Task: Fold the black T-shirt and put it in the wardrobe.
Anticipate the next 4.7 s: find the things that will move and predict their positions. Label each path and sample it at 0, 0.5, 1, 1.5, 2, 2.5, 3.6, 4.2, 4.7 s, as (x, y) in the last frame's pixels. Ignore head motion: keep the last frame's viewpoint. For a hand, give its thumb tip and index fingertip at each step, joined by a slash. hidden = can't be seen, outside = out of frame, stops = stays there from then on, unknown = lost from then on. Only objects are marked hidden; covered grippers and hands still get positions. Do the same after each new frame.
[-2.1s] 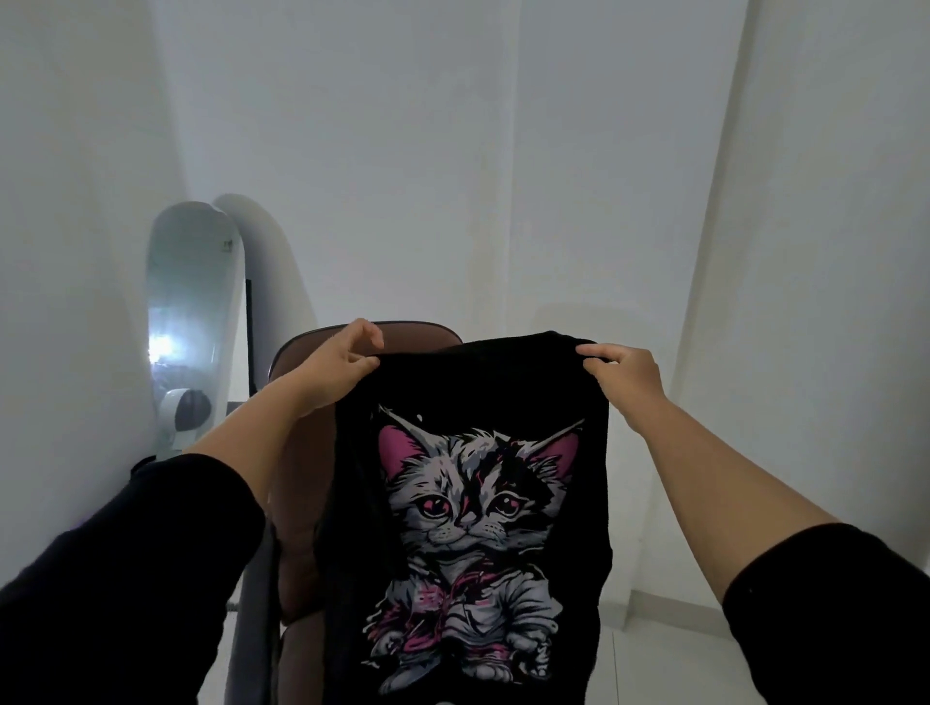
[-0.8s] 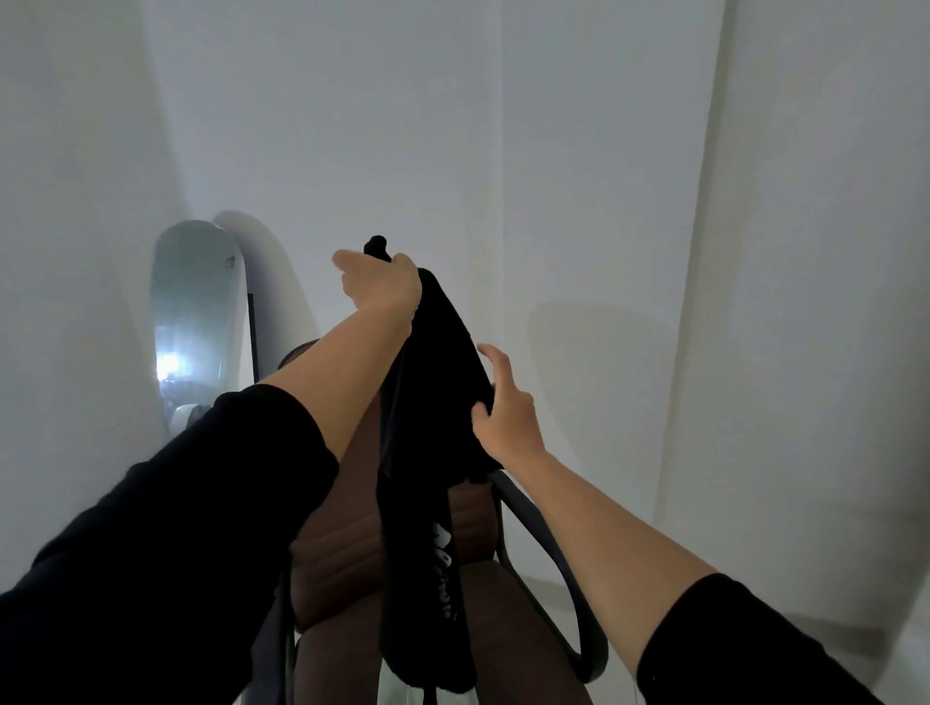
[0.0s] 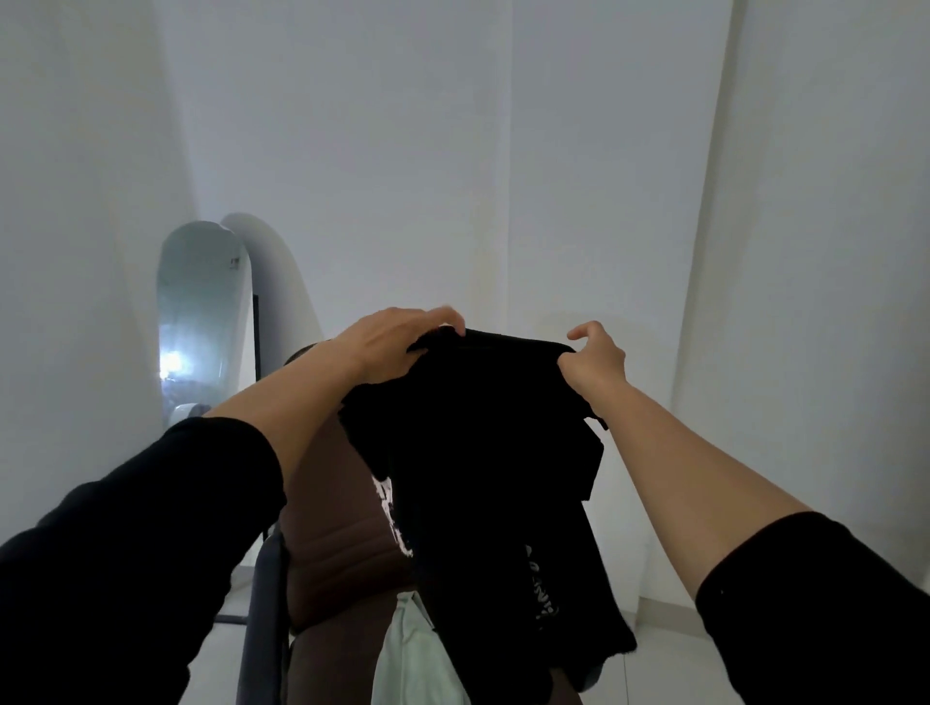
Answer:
black T-shirt with cat print: (487, 487) (472, 474) (435, 472) (426, 522) (397, 554) (490, 700) (440, 675) outside outside
left hand: (426, 347)/(454, 336) (454, 347)/(466, 341) (445, 390)/(471, 329) (382, 356)/(414, 306) (400, 368)/(431, 389) (365, 533)/(439, 469) (400, 580)/(432, 569) (416, 637)/(419, 621) (430, 638)/(429, 632)
right hand: (570, 360)/(571, 336) (511, 366)/(506, 358) (445, 373)/(463, 368) (482, 393)/(460, 384) (489, 464)/(471, 437) (531, 523)/(490, 500) (472, 582)/(462, 576) (485, 640)/(476, 631) (472, 644)/(477, 631)

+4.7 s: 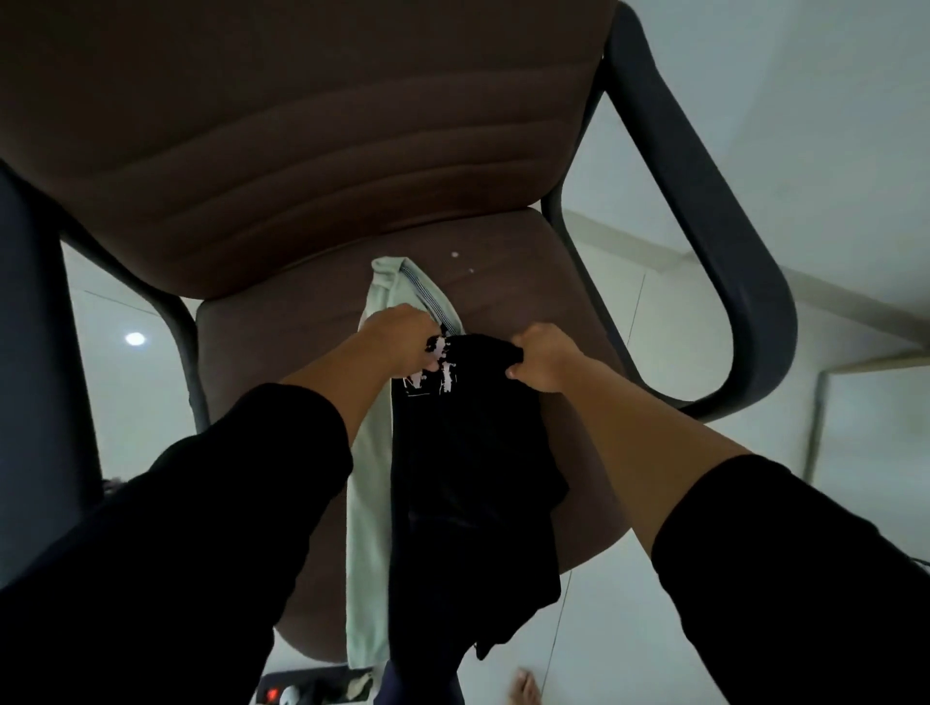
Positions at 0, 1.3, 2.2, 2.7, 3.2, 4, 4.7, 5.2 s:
black T-shirt with cat print: (472, 487) (463, 434) (573, 487) outside hidden hidden outside outside
left hand: (437, 361)/(434, 342) (466, 494)/(423, 392) (575, 568)/(525, 389) unknown
right hand: (506, 369)/(512, 337) (470, 476)/(518, 397) (589, 545)/(661, 427) unknown

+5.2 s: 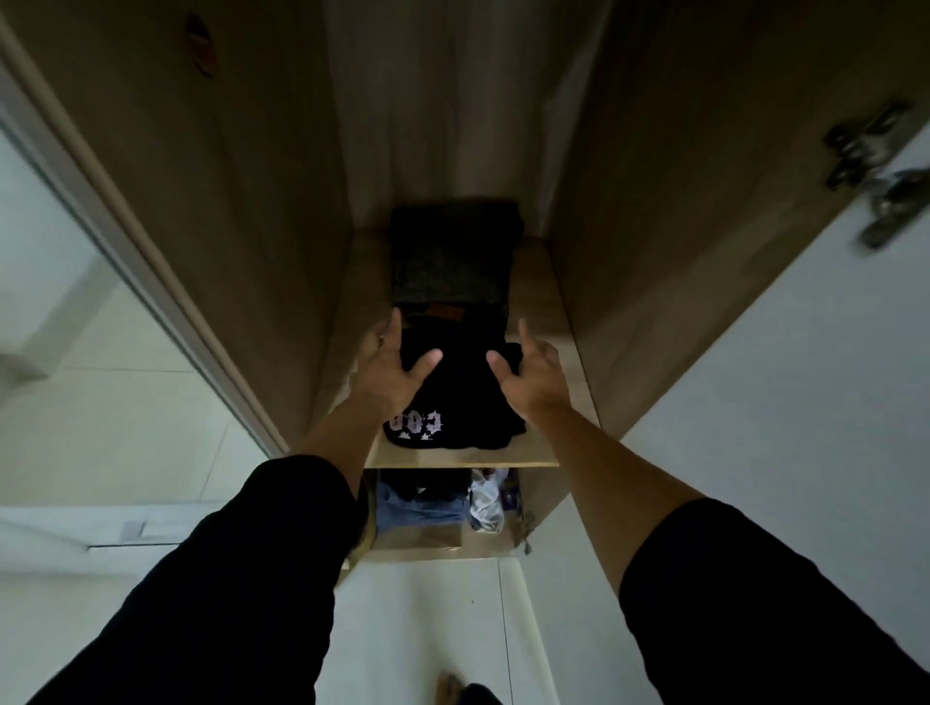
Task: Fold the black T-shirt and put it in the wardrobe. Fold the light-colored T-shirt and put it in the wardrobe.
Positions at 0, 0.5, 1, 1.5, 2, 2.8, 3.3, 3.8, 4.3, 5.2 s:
left hand: (437, 349)/(391, 306) (171, 444)/(113, 303) unknown
right hand: (490, 350)/(523, 318) (483, 430)/(536, 312) unknown

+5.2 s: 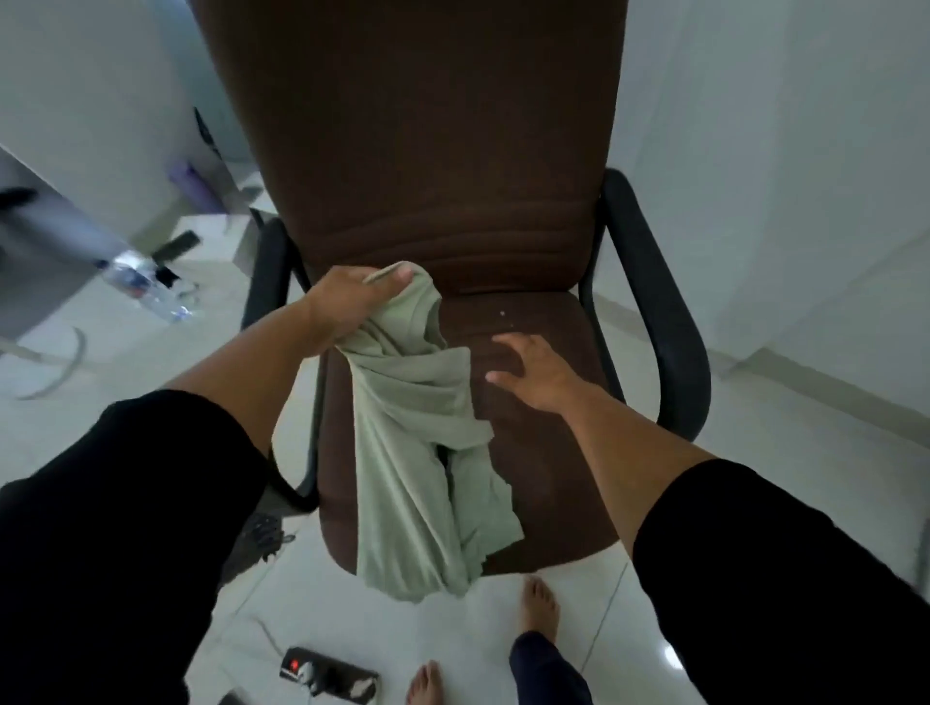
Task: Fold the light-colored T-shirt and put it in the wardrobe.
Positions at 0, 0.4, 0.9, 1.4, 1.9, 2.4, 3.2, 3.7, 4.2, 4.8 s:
light green T-shirt: (421, 443) (225, 465) outside (252, 465) (240, 474) (248, 353) (364, 344) (332, 271) (171, 565) outside
left hand: (414, 266)/(412, 287) outside/(113, 32) unknown
right hand: (485, 375)/(492, 338) (386, 320)/(410, 234) (245, 285)/(283, 213) outside unknown

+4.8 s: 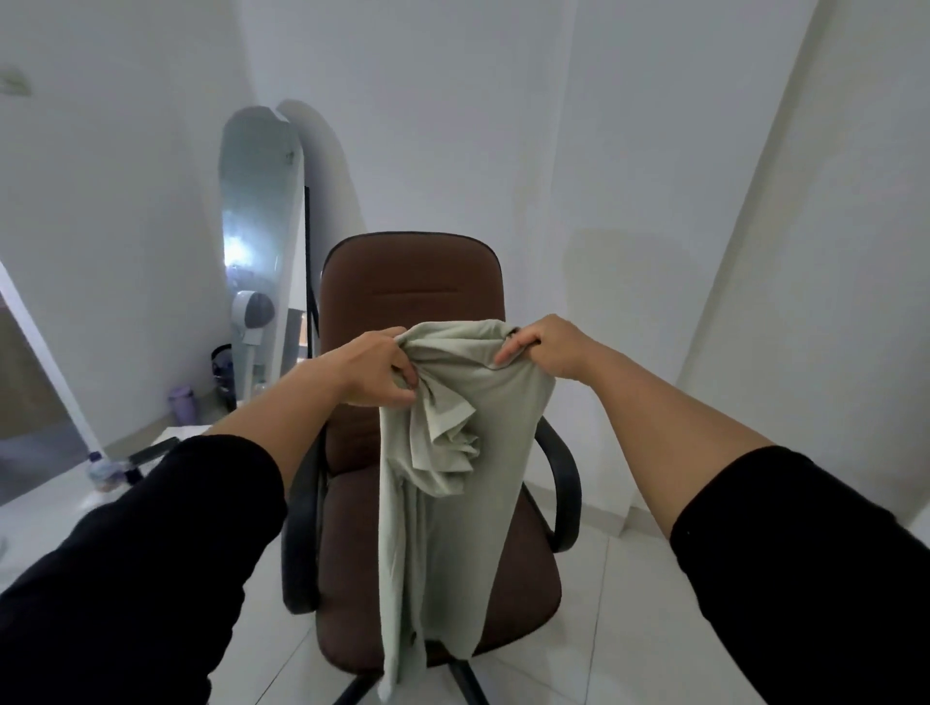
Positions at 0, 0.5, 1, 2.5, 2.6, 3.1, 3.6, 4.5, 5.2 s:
light green T-shirt: (453, 487) (470, 505) (450, 460) (442, 546) (442, 527) (442, 525) (442, 533) (541, 537) outside
left hand: (411, 390)/(419, 387) (422, 398)/(444, 391) (430, 379)/(435, 385) (421, 489)/(421, 484) (425, 463)/(426, 459) (410, 544)/(428, 522) (445, 539)/(430, 503) (535, 548)/(540, 475) outside
right hand: (542, 351)/(492, 358) (557, 357)/(511, 365) (499, 365)/(486, 370) (475, 478)/(472, 478) (477, 457)/(476, 458) (472, 548)/(465, 526) (442, 538)/(459, 506) (548, 539)/(580, 507) outside

